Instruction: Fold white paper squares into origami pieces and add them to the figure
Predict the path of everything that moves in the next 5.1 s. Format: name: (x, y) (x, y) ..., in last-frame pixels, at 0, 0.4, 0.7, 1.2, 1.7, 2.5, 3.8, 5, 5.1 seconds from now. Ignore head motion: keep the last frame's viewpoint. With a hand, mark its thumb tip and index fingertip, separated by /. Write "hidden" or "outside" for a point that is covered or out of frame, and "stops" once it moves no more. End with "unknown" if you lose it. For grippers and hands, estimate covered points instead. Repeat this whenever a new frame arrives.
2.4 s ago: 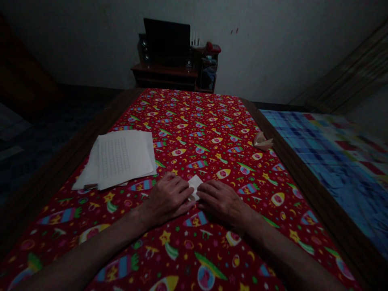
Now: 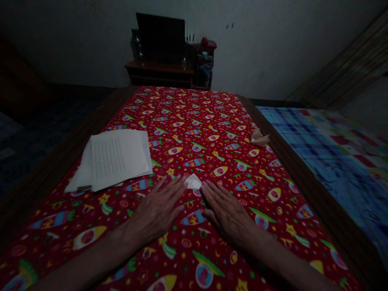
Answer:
folded white origami paper: (193, 183) (193, 183) (191, 181) (189, 181) (191, 177) (195, 175) (195, 183) (196, 196) (196, 195)
left hand: (182, 206)/(189, 186) (178, 203)/(184, 187) (180, 200)/(184, 186) (174, 187)/(178, 186) (193, 181)/(193, 171) (190, 180)/(198, 169) (189, 185)/(196, 178) (191, 184)/(193, 188) (190, 183)/(191, 186)
right hand: (207, 212)/(201, 189) (207, 210)/(201, 191) (191, 215)/(188, 188) (189, 189)/(192, 187) (197, 182)/(194, 183) (198, 182)/(197, 177) (205, 187)/(199, 180) (205, 191)/(197, 189) (205, 191)/(198, 189)

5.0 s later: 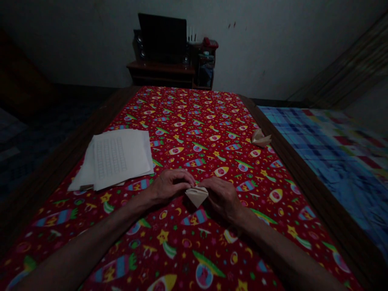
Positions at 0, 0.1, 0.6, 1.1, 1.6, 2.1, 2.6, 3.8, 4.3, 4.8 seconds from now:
folded white origami paper: (197, 196) (197, 195) (197, 187) (194, 188) (194, 183) (196, 183) (194, 187) (190, 187) (193, 184) (193, 184)
left hand: (192, 184)/(194, 188) (191, 183)/(191, 186) (184, 175)/(186, 177) (187, 189)/(194, 185) (185, 183)/(188, 184) (192, 189)/(195, 188) (187, 180)/(193, 181) (184, 181)/(191, 180) (184, 184)/(191, 183) (185, 185)/(193, 181)
right hand: (205, 191)/(198, 189) (206, 191)/(199, 189) (207, 186)/(205, 189) (202, 189)/(201, 188) (203, 185)/(200, 181) (207, 189)/(202, 184) (203, 185)/(199, 185) (203, 182)/(202, 185) (202, 188)/(200, 189) (202, 187)/(202, 189)

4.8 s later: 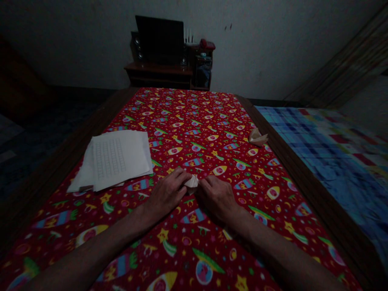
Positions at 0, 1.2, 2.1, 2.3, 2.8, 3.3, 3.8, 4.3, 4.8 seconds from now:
folded white origami paper: (192, 184) (194, 184) (195, 184) (193, 185) (194, 184) (193, 186) (193, 183) (189, 187) (183, 191)
left hand: (184, 184)/(192, 180) (188, 182)/(196, 175) (182, 198)/(199, 186) (182, 197)/(199, 190) (183, 197)/(197, 189) (182, 199)/(200, 191) (184, 190)/(194, 188) (187, 183)/(188, 181) (182, 172)/(183, 166)
right hand: (201, 186)/(201, 188) (203, 183)/(196, 177) (205, 191)/(197, 185) (205, 189)/(197, 182) (204, 190)/(192, 180) (204, 184)/(192, 177) (206, 184)/(195, 178) (197, 196)/(189, 177) (185, 198)/(186, 185)

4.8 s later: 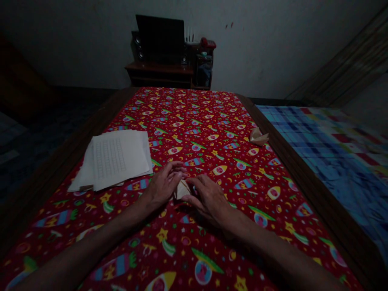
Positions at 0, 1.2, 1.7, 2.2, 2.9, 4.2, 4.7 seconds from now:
folded white origami paper: (183, 191) (192, 188) stops
left hand: (182, 172)/(183, 166) (187, 189)/(190, 186) (190, 195)/(191, 194) (190, 193)/(194, 189) (192, 196)/(193, 197) (193, 201)/(188, 197) (191, 195)/(190, 195)
right hand: (185, 197)/(186, 185) (196, 185)/(195, 187) (203, 188)/(195, 187) (201, 192)/(194, 189) (201, 191)/(200, 193) (197, 200)/(196, 193) (198, 197)/(197, 196)

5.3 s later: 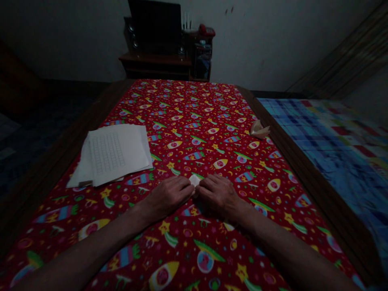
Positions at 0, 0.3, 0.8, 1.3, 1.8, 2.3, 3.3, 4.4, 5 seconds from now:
left hand: (192, 192)/(190, 194) (191, 198)/(193, 196) (186, 207)/(198, 199) (184, 202)/(193, 197) (182, 197)/(194, 185) (182, 195)/(197, 183) (182, 197)/(196, 187) (197, 174)/(198, 176) (195, 172)/(194, 175)
right hand: (197, 193)/(197, 193) (201, 197)/(198, 196) (205, 204)/(197, 197) (204, 204)/(193, 195) (201, 204)/(193, 195) (201, 202)/(193, 192) (204, 198)/(193, 188) (204, 176)/(202, 177) (200, 175)/(204, 181)

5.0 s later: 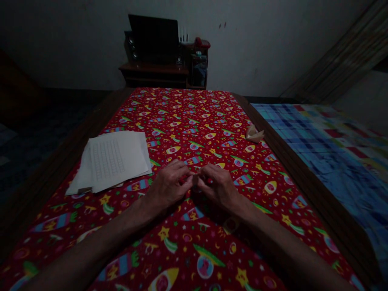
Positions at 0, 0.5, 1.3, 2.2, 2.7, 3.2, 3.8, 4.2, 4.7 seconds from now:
folded white origami paper: (195, 179) (192, 181) (192, 192) (191, 194) (189, 190) (189, 192) (188, 193) (187, 193) (192, 188)
left hand: (193, 176)/(192, 179) (183, 174)/(186, 177) (175, 191)/(179, 192) (178, 192)/(181, 195) stops
right hand: (198, 179)/(202, 185) (204, 179)/(202, 183) (211, 189)/(208, 188) (204, 202)/(195, 193) (199, 198)/(194, 196) (195, 193)/(194, 194) (189, 195)/(190, 199) (191, 195)/(192, 197) (201, 187)/(204, 191)

